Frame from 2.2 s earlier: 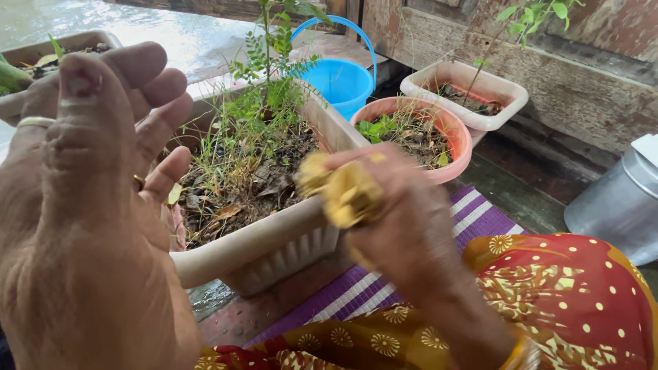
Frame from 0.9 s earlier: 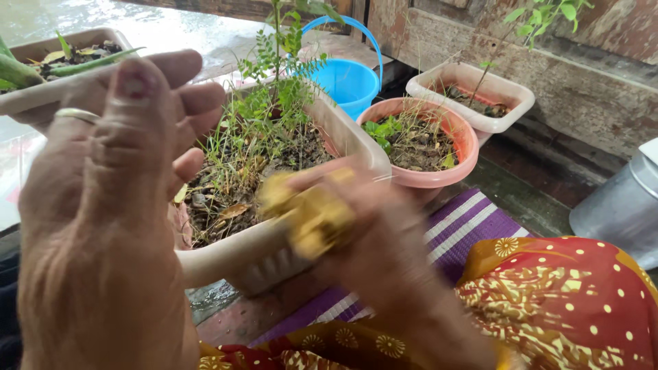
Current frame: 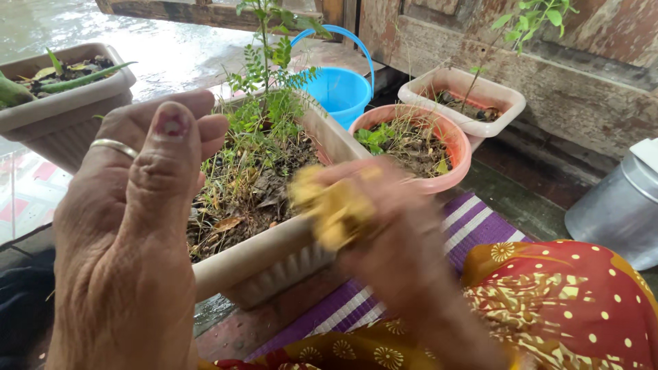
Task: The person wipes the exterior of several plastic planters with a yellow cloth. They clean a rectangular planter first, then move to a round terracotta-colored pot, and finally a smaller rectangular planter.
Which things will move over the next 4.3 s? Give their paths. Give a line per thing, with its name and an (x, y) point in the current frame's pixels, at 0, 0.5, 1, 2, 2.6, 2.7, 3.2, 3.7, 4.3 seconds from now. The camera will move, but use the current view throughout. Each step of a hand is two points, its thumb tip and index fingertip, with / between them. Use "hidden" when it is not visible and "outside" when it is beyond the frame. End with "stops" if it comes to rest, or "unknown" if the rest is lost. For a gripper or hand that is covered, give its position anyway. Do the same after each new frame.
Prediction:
yellow cloth: (331, 206) (342, 203) (240, 269) (316, 215) (362, 194) (311, 226) (376, 194) (322, 213) (279, 241)
left hand: (163, 123)/(200, 115) (173, 122)/(199, 118) (176, 130)/(203, 123) (101, 176)/(128, 172) (94, 212)/(135, 151) (103, 215)/(136, 143) (76, 230)/(122, 155) (85, 239)/(111, 163) (94, 236)/(118, 160)
right hand: (321, 236)/(316, 189) (325, 229)/(322, 186) (246, 305)/(234, 239) (300, 237)/(299, 199) (347, 217)/(344, 173) (300, 245)/(293, 199) (351, 212)/(351, 168) (308, 242)/(305, 194) (277, 263)/(271, 211)

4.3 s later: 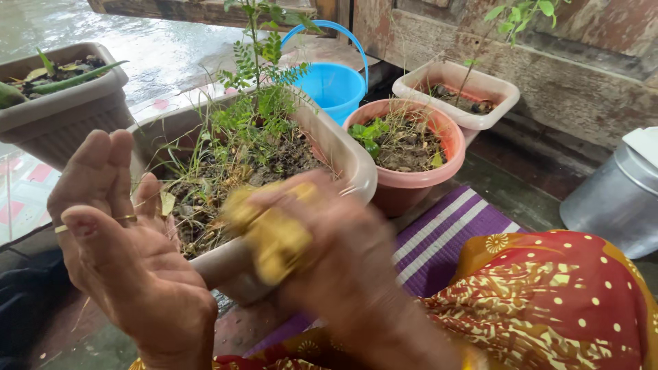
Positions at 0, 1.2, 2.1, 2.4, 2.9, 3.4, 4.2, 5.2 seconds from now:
yellow cloth: (269, 232) (230, 264) (363, 186) (377, 145) (397, 163) (348, 139) (368, 152) (351, 148)
left hand: (74, 229)/(100, 153) (94, 218)/(139, 155) (94, 220)/(131, 158) (87, 218)/(129, 158) (89, 214)/(133, 155) (103, 225)/(131, 159) (103, 243)/(129, 165) (127, 242)/(139, 164)
right hand: (269, 254)/(261, 202) (236, 289)/(220, 223) (348, 199)/(343, 154) (360, 154)/(371, 132) (379, 177)/(360, 150) (350, 148)/(352, 135) (349, 162)/(357, 146) (331, 152)/(353, 131)

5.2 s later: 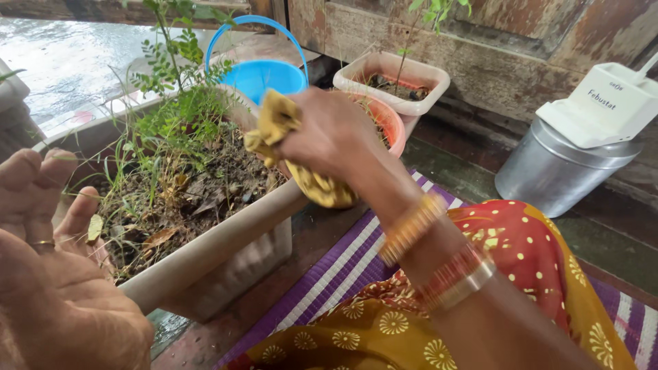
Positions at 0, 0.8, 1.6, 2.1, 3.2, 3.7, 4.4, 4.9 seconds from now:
yellow cloth: (286, 142) (287, 126) (280, 124) (285, 139) (233, 223) (318, 176) (302, 182) (274, 191)
left hand: (17, 262)/(36, 178) (66, 208)/(65, 181) (73, 226)/(75, 177) (78, 203)/(63, 167) (24, 226)/(60, 169) (23, 226)/(61, 166) (31, 216)/(66, 162) (17, 215)/(57, 160)
right hand: (265, 147)/(287, 125) (275, 140)/(291, 124) (269, 132)/(280, 113) (279, 147)/(290, 123) (233, 239)/(221, 204) (295, 190)/(293, 155) (283, 203)/(278, 164) (268, 220)/(258, 170)

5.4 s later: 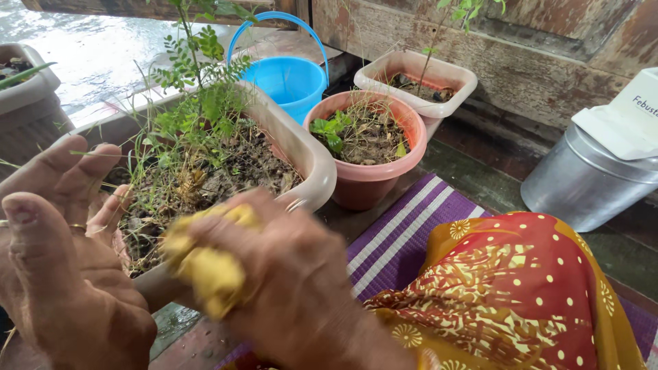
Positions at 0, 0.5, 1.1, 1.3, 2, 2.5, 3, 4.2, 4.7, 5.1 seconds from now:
yellow cloth: (209, 261) (214, 261) (222, 253) (189, 274) (222, 254) (189, 279) (286, 203) (315, 195) (231, 243) (228, 239)
left hand: (19, 224)/(69, 161) (22, 222)/(71, 162) (11, 220)/(45, 163) outside/(53, 165) outside/(53, 166) outside/(56, 165) outside/(50, 158) (50, 209)/(80, 173) (31, 219)/(72, 167) (25, 222)/(45, 169)
right hand: (203, 284)/(200, 230) (205, 278)/(204, 222) (211, 278)/(210, 219) (190, 299)/(178, 239) (214, 281)/(203, 226) (191, 298)/(183, 238) (274, 226)/(268, 175) (303, 211)/(294, 170) (221, 269)/(214, 220) (221, 263)/(213, 212)

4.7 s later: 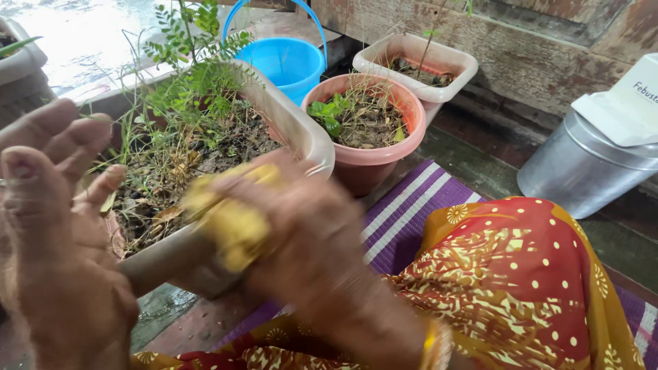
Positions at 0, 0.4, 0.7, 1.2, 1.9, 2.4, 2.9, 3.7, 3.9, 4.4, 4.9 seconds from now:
yellow cloth: (232, 216) (229, 212) (180, 237) (167, 254) (168, 264) (280, 182) (209, 215) (320, 159) (259, 191) (285, 177) (142, 270)
left hand: (24, 182)/(65, 133) (18, 186)/(37, 135) outside outside outside outside outside/(10, 131) outside/(15, 147) (7, 189)/(25, 146) outside/(20, 143) (21, 190)/(25, 141)
right hand: (222, 241)/(214, 192) (222, 236)/(213, 184) (178, 267)/(162, 202) (174, 279)/(147, 222) (166, 286)/(153, 226) (267, 204)/(262, 151) (203, 234)/(197, 185) (307, 178)/(298, 134) (242, 216)/(247, 166) (272, 195)/(267, 153) (135, 288)/(131, 228)

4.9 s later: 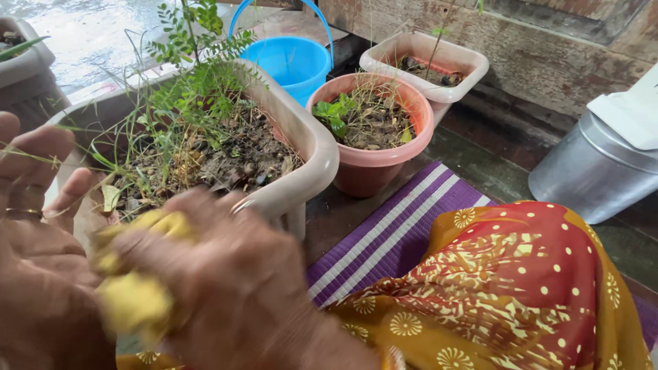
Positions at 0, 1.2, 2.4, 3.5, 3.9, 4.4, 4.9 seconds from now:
yellow cloth: (139, 275) (223, 214) (316, 164) (254, 196) (146, 278) (303, 169) (282, 176)
left hand: (16, 193)/(23, 142) outside/(20, 107) (20, 134)/(29, 153) (4, 180)/(9, 173) (1, 178)/(37, 177) outside/(40, 184) outside/(35, 175)
right hand: (131, 294)/(128, 233) (217, 252)/(209, 186) (294, 185)/(289, 139) (241, 211)/(234, 158) (149, 289)/(132, 240) (283, 187)/(275, 145) (267, 197)/(264, 150)

